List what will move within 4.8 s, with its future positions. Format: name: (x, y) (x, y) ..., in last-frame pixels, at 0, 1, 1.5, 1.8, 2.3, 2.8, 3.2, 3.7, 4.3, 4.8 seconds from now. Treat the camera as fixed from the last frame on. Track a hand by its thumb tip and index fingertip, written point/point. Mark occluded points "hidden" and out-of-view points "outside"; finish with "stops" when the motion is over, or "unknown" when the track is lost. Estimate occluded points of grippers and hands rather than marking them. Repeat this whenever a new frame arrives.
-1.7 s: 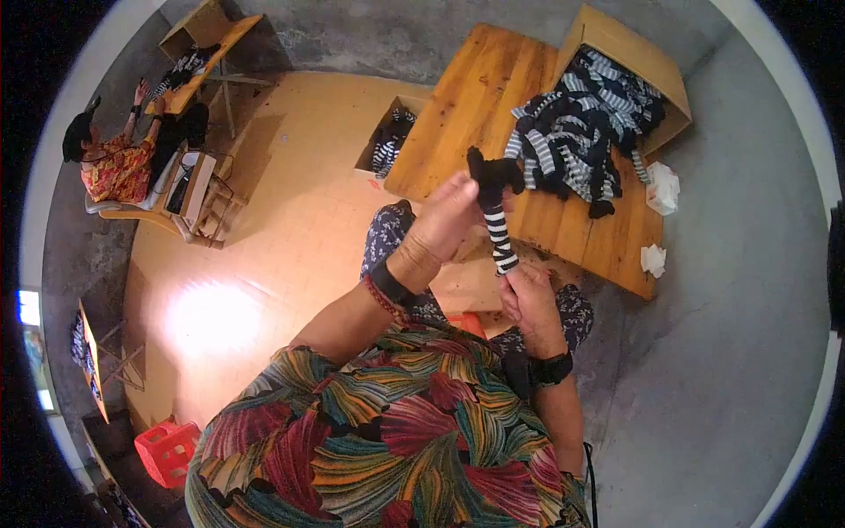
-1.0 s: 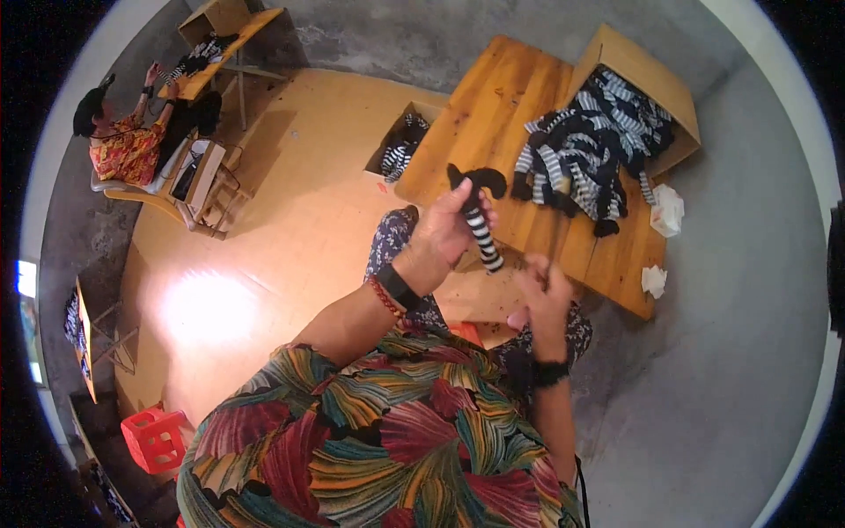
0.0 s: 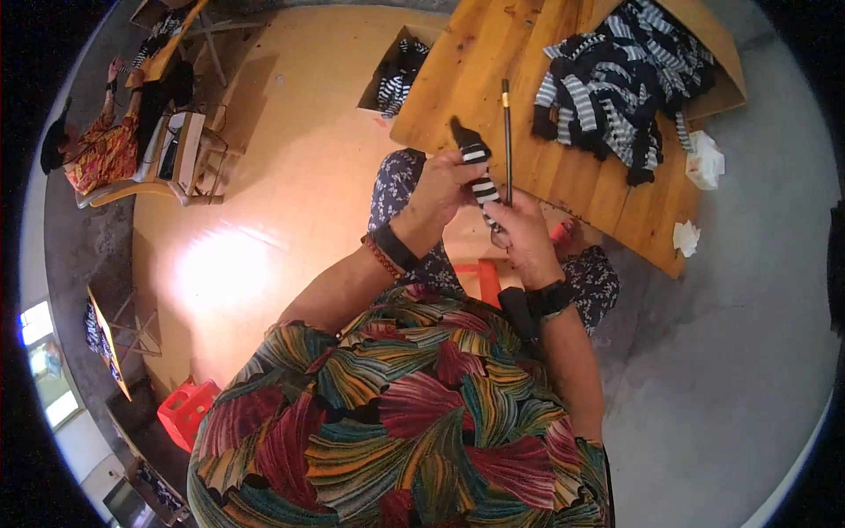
thin dark stick with gold band: (508, 156) (577, 188) (580, 172) (587, 178) stops
white paper tissue: (685, 238) (685, 238) (685, 238) (683, 236) (691, 232) (611, 235) (593, 237) (558, 263) (610, 431) (618, 433)
left hand: (483, 164)/(484, 161) (356, 134)/(354, 129) (530, 185)/(532, 169) (540, 181)/(543, 172) (572, 215)/(573, 212) (587, 227)/(592, 232) (543, 243)/(555, 240) (536, 224)/(547, 209) (532, 440)/(561, 390) outside
right hand: (490, 202)/(487, 201) (583, 206)/(586, 207) (600, 186)/(607, 190) (667, 237)/(672, 240) (693, 243)/(691, 237) (605, 263)/(610, 252) (605, 255)/(592, 249) (588, 269)/(587, 254) (636, 424)/(626, 407) outside

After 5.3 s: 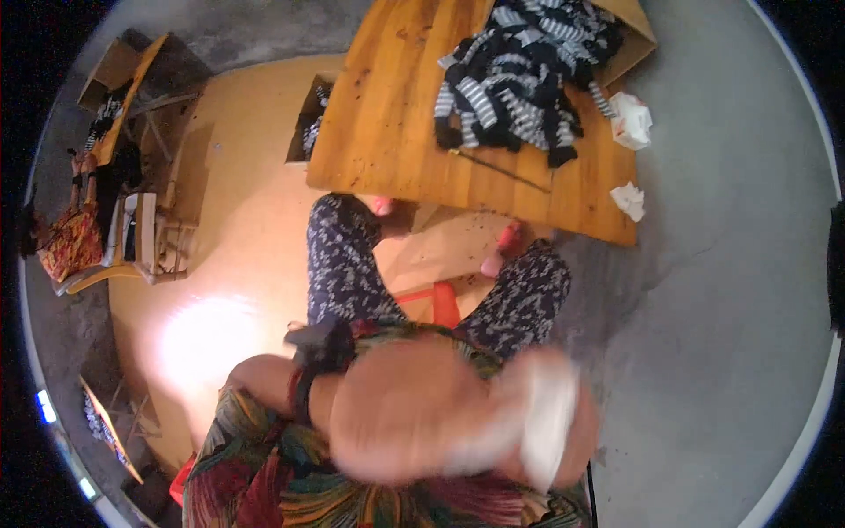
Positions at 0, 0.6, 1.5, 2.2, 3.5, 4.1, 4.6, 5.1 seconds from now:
white paper tissue: (535, 425) (466, 240) (444, 279) hidden hidden hidden hidden hidden
left hand: (470, 426)/(498, 400) (449, 278)/(459, 239) (431, 277)/(444, 258) outside outside outside outside outside
right hand: (493, 423)/(503, 391) (472, 278)/(471, 257) (482, 268)/(478, 255) (537, 512)/(511, 478) (514, 469)/(505, 436) (522, 435)/(518, 405) (562, 400)/(560, 371) (486, 354)/(482, 325)

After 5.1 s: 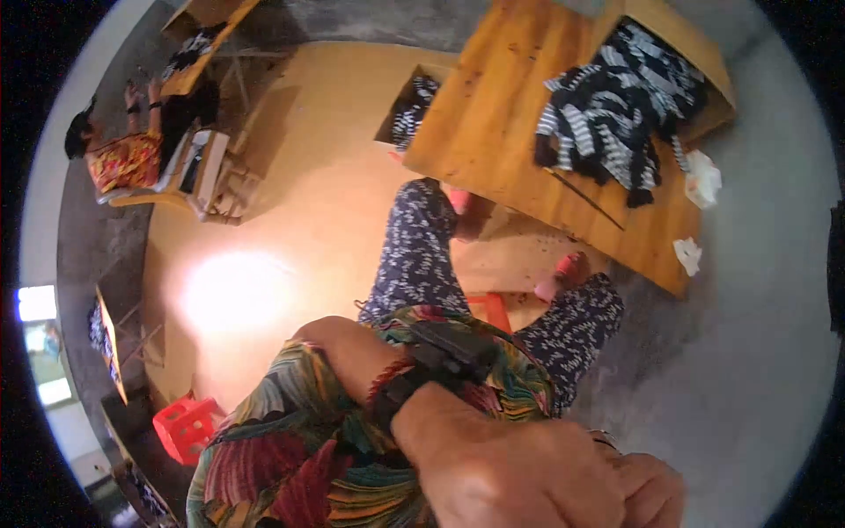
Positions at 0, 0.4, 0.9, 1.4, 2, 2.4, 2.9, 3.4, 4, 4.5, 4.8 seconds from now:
black-and-white striped fabric tube with black foot: (545, 131) (545, 131) (545, 131) (545, 131) (545, 131) (545, 131) (515, 122) (539, 190) (539, 205) (520, 211) (509, 219)
thin dark stick with gold band: (586, 199) (586, 199) (586, 199) (586, 199) (581, 191) (580, 195) (597, 201) (610, 201) (588, 209) (559, 210) (546, 210)
white paper tissue: hidden (575, 233) (651, 245) (681, 249) stops
left hand: outside (535, 233)/(546, 224) (535, 283)/(537, 274) (499, 277)/(499, 272) (520, 259)/(520, 257) (514, 143)/(513, 142) (507, 137)/(509, 130) (520, 193)/(532, 188) (536, 196)/(536, 194) (516, 214)/(514, 210) (506, 216)/(508, 216)
right hand: (579, 343)/(580, 317) (547, 261)/(574, 238) (647, 248)/(648, 245) (674, 255)/(672, 253) (592, 209)/(596, 205) (587, 221)/(587, 221) (582, 218)/(579, 224) (577, 200)/(570, 200) (550, 211)/(544, 203) (529, 213)/(527, 211) (522, 220)/(518, 224)

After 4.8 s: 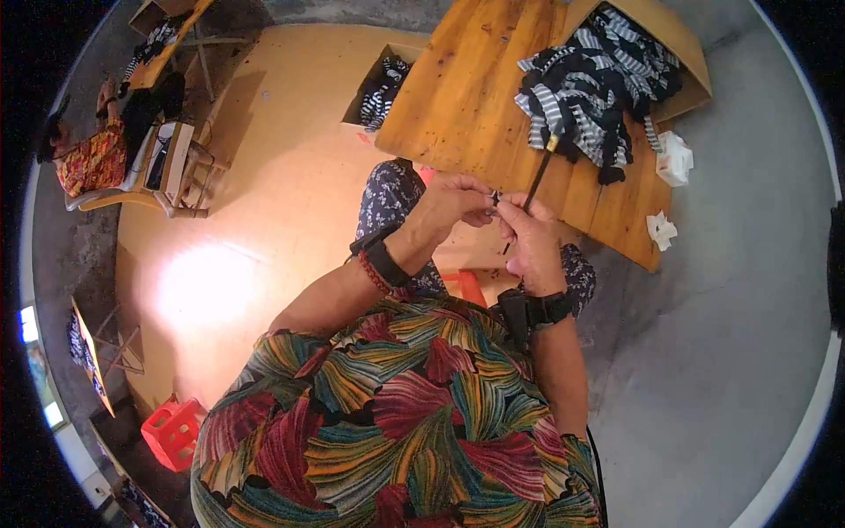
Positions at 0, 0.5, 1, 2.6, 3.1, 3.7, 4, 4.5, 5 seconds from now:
black-and-white striped fabric tube with black foot: (492, 202) (490, 214) (492, 208) (493, 232) (474, 227) (500, 233) (498, 207) (489, 224) (499, 214)
thin dark stick with gold band: (531, 194) (521, 200) (509, 194) (504, 198) (493, 207) (513, 199) (519, 207) (512, 206) (512, 207)
left hand: (488, 199)/(490, 198) (479, 209)/(483, 209) (484, 215)/(485, 213) (491, 233)/(481, 232) (468, 220)/(466, 221) (491, 232)/(492, 236) (482, 224)/(480, 219) (481, 224)/(490, 219) (488, 214)/(493, 209)
right hand: (504, 203)/(500, 206) (504, 208)/(501, 214) (496, 214)/(491, 220) (502, 227)/(496, 231) (487, 229)/(490, 237) (505, 224)/(499, 227) (504, 229)/(498, 229) (498, 231)/(495, 229) (502, 224)/(509, 225)

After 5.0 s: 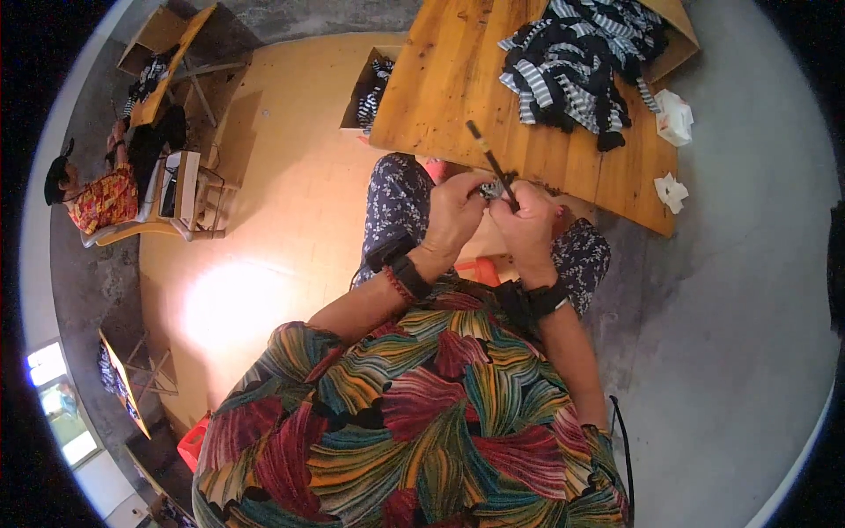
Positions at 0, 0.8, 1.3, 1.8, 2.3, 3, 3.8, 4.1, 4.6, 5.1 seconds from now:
black-and-white striped fabric tube with black foot: (492, 190) (493, 196) (494, 191) (498, 189) (500, 213) (485, 194) (501, 219) (498, 213) stops
thin dark stick with gold band: (503, 181) (514, 170) (534, 186) (546, 178) (539, 181) (507, 168) (522, 174) (524, 178) (536, 194) (536, 193)
left hand: (485, 193)/(490, 187) (486, 201)/(488, 201) (483, 194)/(488, 190) (493, 216)/(502, 209) (495, 217)/(504, 206) (482, 195)/(488, 189) (493, 218)/(499, 213) (488, 204)/(493, 197) (498, 216)/(504, 206) (496, 210)/(501, 196)
right hand: (499, 200)/(507, 201) (504, 196)/(496, 191) (507, 191)/(507, 187) (516, 199)/(512, 192) (511, 207)/(506, 194) (508, 202)/(507, 177) (514, 206)/(518, 182) (516, 207)/(521, 185) (519, 207)/(524, 185) (516, 214)/(521, 188)

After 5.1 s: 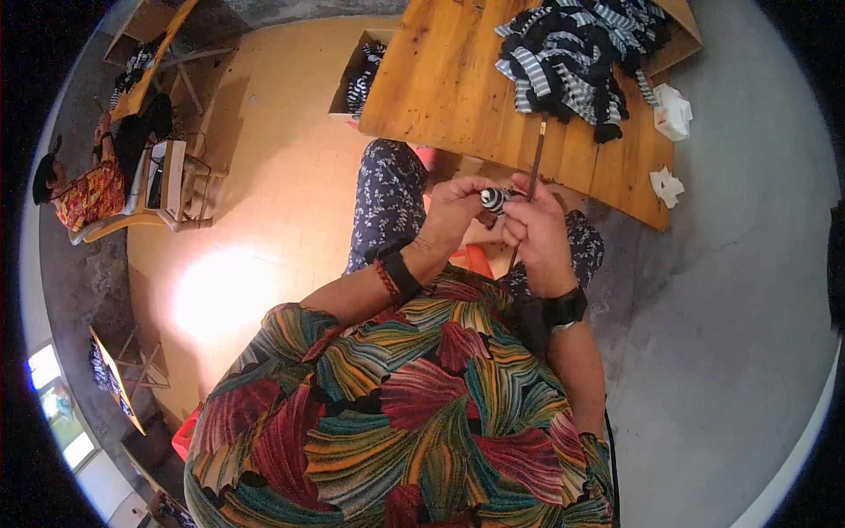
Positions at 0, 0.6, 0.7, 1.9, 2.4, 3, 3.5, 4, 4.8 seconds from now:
black-and-white striped fabric tube with black foot: (495, 203) (478, 185) (479, 182) (481, 165) (446, 144) (460, 151) (464, 143) (456, 123) (461, 116)
thin dark stick with gold band: (532, 185) (530, 155) (537, 152) hidden (491, 203) (503, 198) (493, 197) (493, 183) (485, 175)
left hand: (491, 201)/(496, 187) (473, 155)/(488, 153) (467, 146)/(484, 147) (465, 148)/(486, 127) (449, 107)/(447, 99) (460, 121)/(456, 111) (471, 117)/(459, 101) (439, 93)/(460, 84) (472, 112)/(481, 85)
right hand: (512, 206)/(517, 179) (518, 184)/(514, 173) (522, 185)/(514, 178) (501, 201)/(490, 201) (519, 233)/(523, 243) (518, 221)/(519, 230) (501, 210)/(498, 221) (505, 202)/(500, 213) (494, 188)/(482, 205)

